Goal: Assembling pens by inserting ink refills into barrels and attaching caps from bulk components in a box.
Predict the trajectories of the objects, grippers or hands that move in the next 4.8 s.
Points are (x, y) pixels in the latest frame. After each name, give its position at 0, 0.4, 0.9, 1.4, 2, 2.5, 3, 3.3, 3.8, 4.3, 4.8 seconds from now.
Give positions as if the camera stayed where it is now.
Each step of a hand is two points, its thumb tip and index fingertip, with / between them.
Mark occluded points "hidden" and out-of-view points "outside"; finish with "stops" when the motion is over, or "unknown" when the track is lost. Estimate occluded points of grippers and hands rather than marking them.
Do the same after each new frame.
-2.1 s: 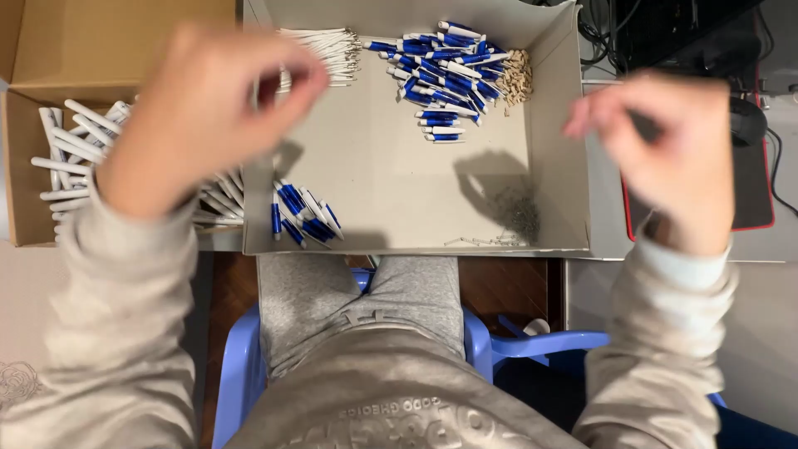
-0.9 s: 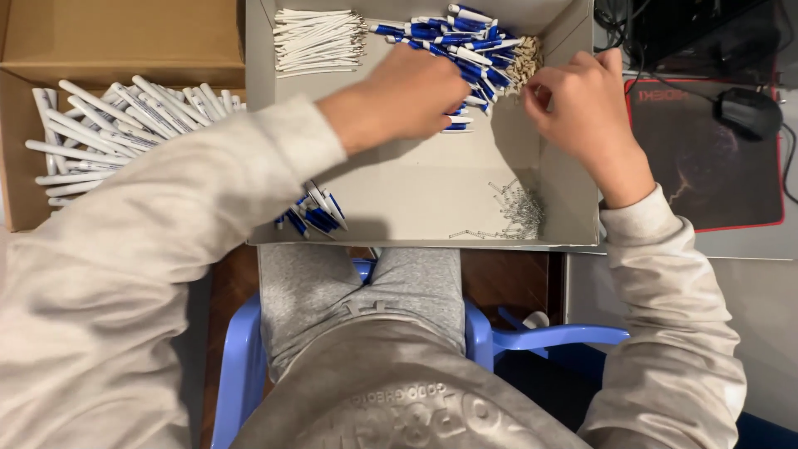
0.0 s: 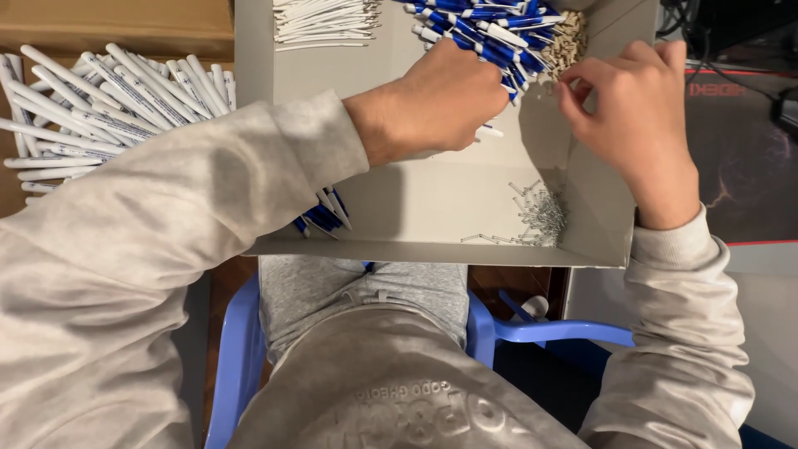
blue pen cap with white clip: hidden hidden hidden (383, 196) (414, 126) (347, 140) (353, 125) (357, 116) (431, 61) (420, 81) (430, 76)
left hand: (468, 128)/(464, 116) (433, 132)/(455, 140) (343, 197)/(350, 210) (375, 200)/(383, 203) (401, 138)/(422, 130) (341, 146)/(328, 150) (329, 173)/(307, 177) (321, 105)/(365, 120) (425, 78)/(442, 61) (413, 85)/(429, 81) (418, 79)/(434, 69)
right hand: (566, 80)/(566, 86) (561, 83)/(564, 85) (562, 85)/(565, 88) (561, 87)/(569, 88) (591, 62)/(592, 70) (553, 79)/(592, 94) (571, 84)/(586, 95) (601, 69)/(587, 62) (531, 15)/(537, 19) (476, 69)/(482, 57) (470, 71)/(470, 66)

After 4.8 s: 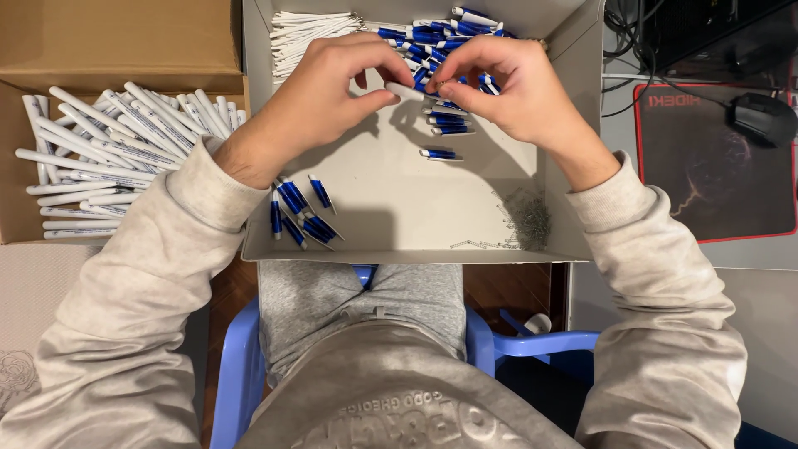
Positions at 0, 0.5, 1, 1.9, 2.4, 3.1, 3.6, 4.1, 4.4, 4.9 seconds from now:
blue pen cap with white clip: (407, 91) (410, 83) (405, 98) (414, 92) (416, 83) (422, 80) stops
small beige plastic pen insert: (435, 90) (435, 73) hidden hidden hidden hidden hidden hidden hidden hidden
left hand: (397, 95)/(409, 85) (401, 95)/(408, 79) (398, 103)/(407, 95) (408, 116)/(406, 96) (415, 106)/(409, 88) (419, 104)/(422, 87) (424, 102)/(421, 84) (426, 104)/(420, 84) (421, 93)/(412, 79) (424, 93)/(417, 78)
right hand: (441, 85)/(441, 81) (443, 73)/(432, 64) (428, 101)/(433, 97) (426, 97)/(428, 93) (434, 82)/(435, 77) (437, 78)/(441, 78) (436, 76)/(440, 69) (436, 80)/(449, 81) (437, 83)/(434, 77) (438, 75)/(436, 72)

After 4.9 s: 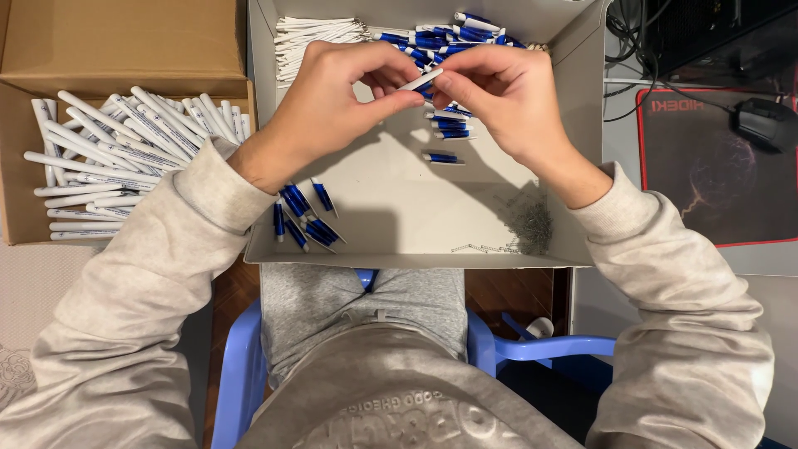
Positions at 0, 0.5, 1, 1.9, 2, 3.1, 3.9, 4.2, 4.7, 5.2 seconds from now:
blue pen cap with white clip: (421, 81) (424, 75) (417, 84) (395, 94) (388, 95) (324, 57) (383, 64) (375, 90) (355, 79) (354, 81)
thin white ink refill: hidden hidden hidden hidden hidden hidden (447, 105) (429, 112) (426, 101) (428, 101)
left hand: (424, 97)/(417, 83) (424, 94)/(419, 77) (419, 102)/(414, 91) (408, 102)/(398, 88) (403, 101)/(391, 87) (339, 61)/(322, 51) (398, 67)/(396, 72) (419, 122)/(386, 94) (406, 110)/(357, 89) (406, 111)/(354, 94)
right hand: (437, 80)/(436, 77) (443, 76)/(437, 62) (431, 95)/(427, 92) (519, 191)/(526, 196) (513, 196)/(520, 200) (348, 75)/(356, 73) (465, 96)/(464, 93) (446, 111)/(453, 104) (509, 195)/(517, 198) (511, 176)/(506, 167)

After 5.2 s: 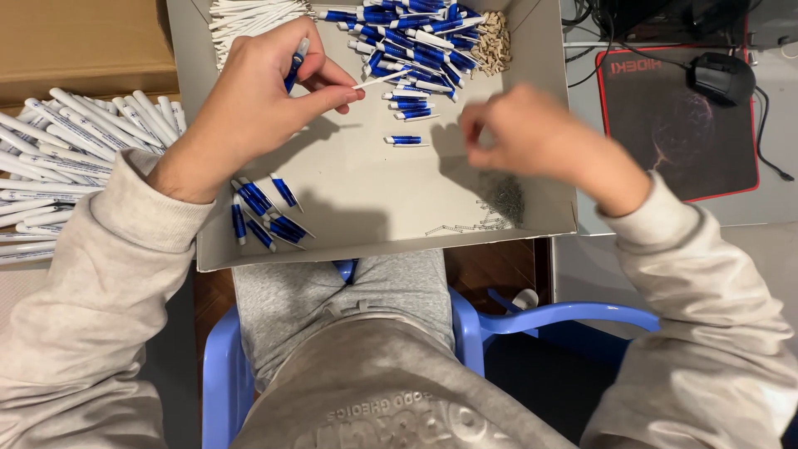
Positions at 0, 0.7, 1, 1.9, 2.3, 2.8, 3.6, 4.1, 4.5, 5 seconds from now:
blue pen cap with white clip: (295, 65) (294, 65) (294, 66) (303, 69) (307, 70) (332, 69) (311, 66) (299, 64) (285, 99) (28, 182)
thin white ink refill: (378, 81) (379, 78) (381, 78) (373, 93) (367, 92) (409, 62) (391, 87) (420, 58) (376, 96) (108, 93)
small metal spring: hidden (436, 61) (420, 67) hidden hidden (473, 53) (482, 55) (488, 56) (355, 66) (153, 80)
left hand: (357, 94)/(296, 80) (358, 91)/(294, 78) (357, 93)/(294, 78) (361, 97)/(305, 86) (364, 91)/(310, 86) (340, 78)/(357, 76) (356, 100)/(386, 86) (331, 71)/(348, 52) (345, 118)/(348, 96) (118, 147)/(104, 138)
right hand: (477, 154)/(472, 145) (429, 59)/(435, 56) (424, 64)/(430, 60) (391, 91)/(398, 93) (384, 95)/(383, 94) (449, 55)/(447, 59) (420, 79)/(419, 84) (466, 57)/(458, 63) (387, 93)/(392, 93) outside/(191, 35)

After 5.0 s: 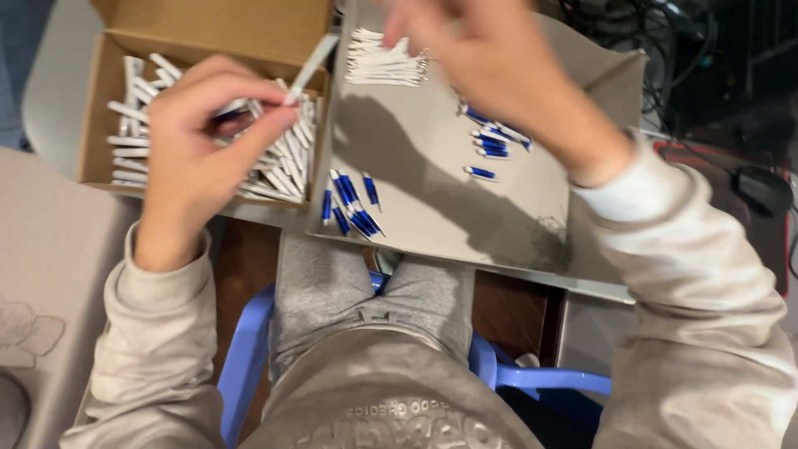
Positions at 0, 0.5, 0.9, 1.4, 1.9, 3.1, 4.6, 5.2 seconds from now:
blue pen cap with white clip: (229, 117) (109, 144) (106, 138) (299, 60) (393, 67) (448, 66) (450, 101) (446, 100)
thin white ink refill: (311, 69) (165, 78) (160, 68) (382, 36) (466, 71) (484, 73) hidden hidden
small metal spring: (344, 68) (166, 34) (159, 19) (355, 45) (497, 65) hidden hidden hidden
white pen barrel: hidden hidden hidden (507, 43) (560, 78) (524, 90) (507, 113) (505, 112)
left hand: (297, 110)/(293, 100) (176, 125)/(165, 121) (174, 118)/(162, 114) (354, 65)/(351, 62) (435, 82)/(432, 83) (450, 78)/(482, 35) (458, 110)/(464, 98) (456, 110)/(460, 97)
right hand: (407, 10)/(392, 43) (249, 111)/(267, 98) (238, 110)/(254, 110) (509, 52)/(504, 44) (563, 87)/(560, 79) (529, 91)/(509, 77) (494, 114)/(496, 108) (496, 113)/(503, 112)

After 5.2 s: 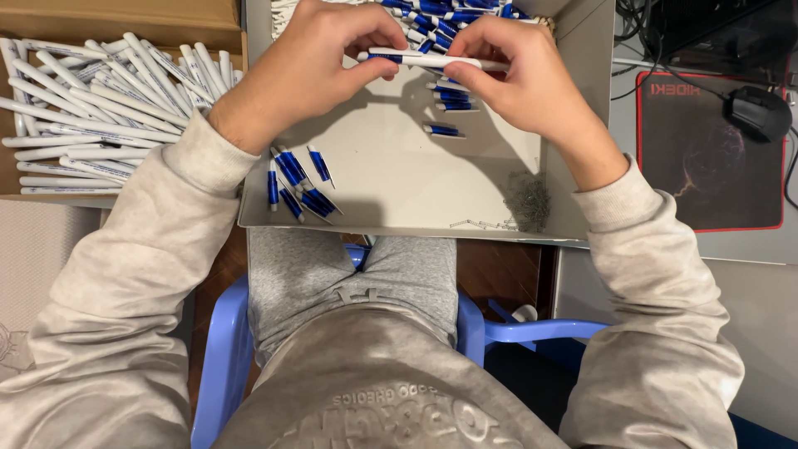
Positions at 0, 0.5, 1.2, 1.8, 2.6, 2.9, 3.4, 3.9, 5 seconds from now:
blue pen cap with white clip: (384, 56) (381, 57) (386, 46) (385, 47) (381, 47) (381, 48) (380, 52) (384, 80) (372, 223)
blue pen cap with white clip: (319, 165) (319, 165) (319, 165) (319, 165) (319, 165) (319, 165) (319, 165) (319, 165) (397, 83)
white pen barrel: (454, 62) (449, 63) (455, 54) (451, 54) (448, 53) (443, 55) (444, 55) (442, 78) (422, 222)
left hand: (397, 67)/(398, 51) (396, 67)/(397, 53) (390, 54)/(399, 47) (391, 54)/(394, 48) (386, 55)/(390, 54) (385, 57)/(390, 51) (386, 60)/(392, 62) (380, 98)/(385, 60) (392, 88)/(398, 73)
right hand: (445, 65)/(453, 64) (448, 64)/(452, 65) (451, 60)/(448, 47) (453, 53)/(455, 64) (454, 57)/(458, 56) (458, 51)/(458, 77) (450, 61)/(451, 61) (452, 74)/(447, 88) (424, 227)/(421, 217)

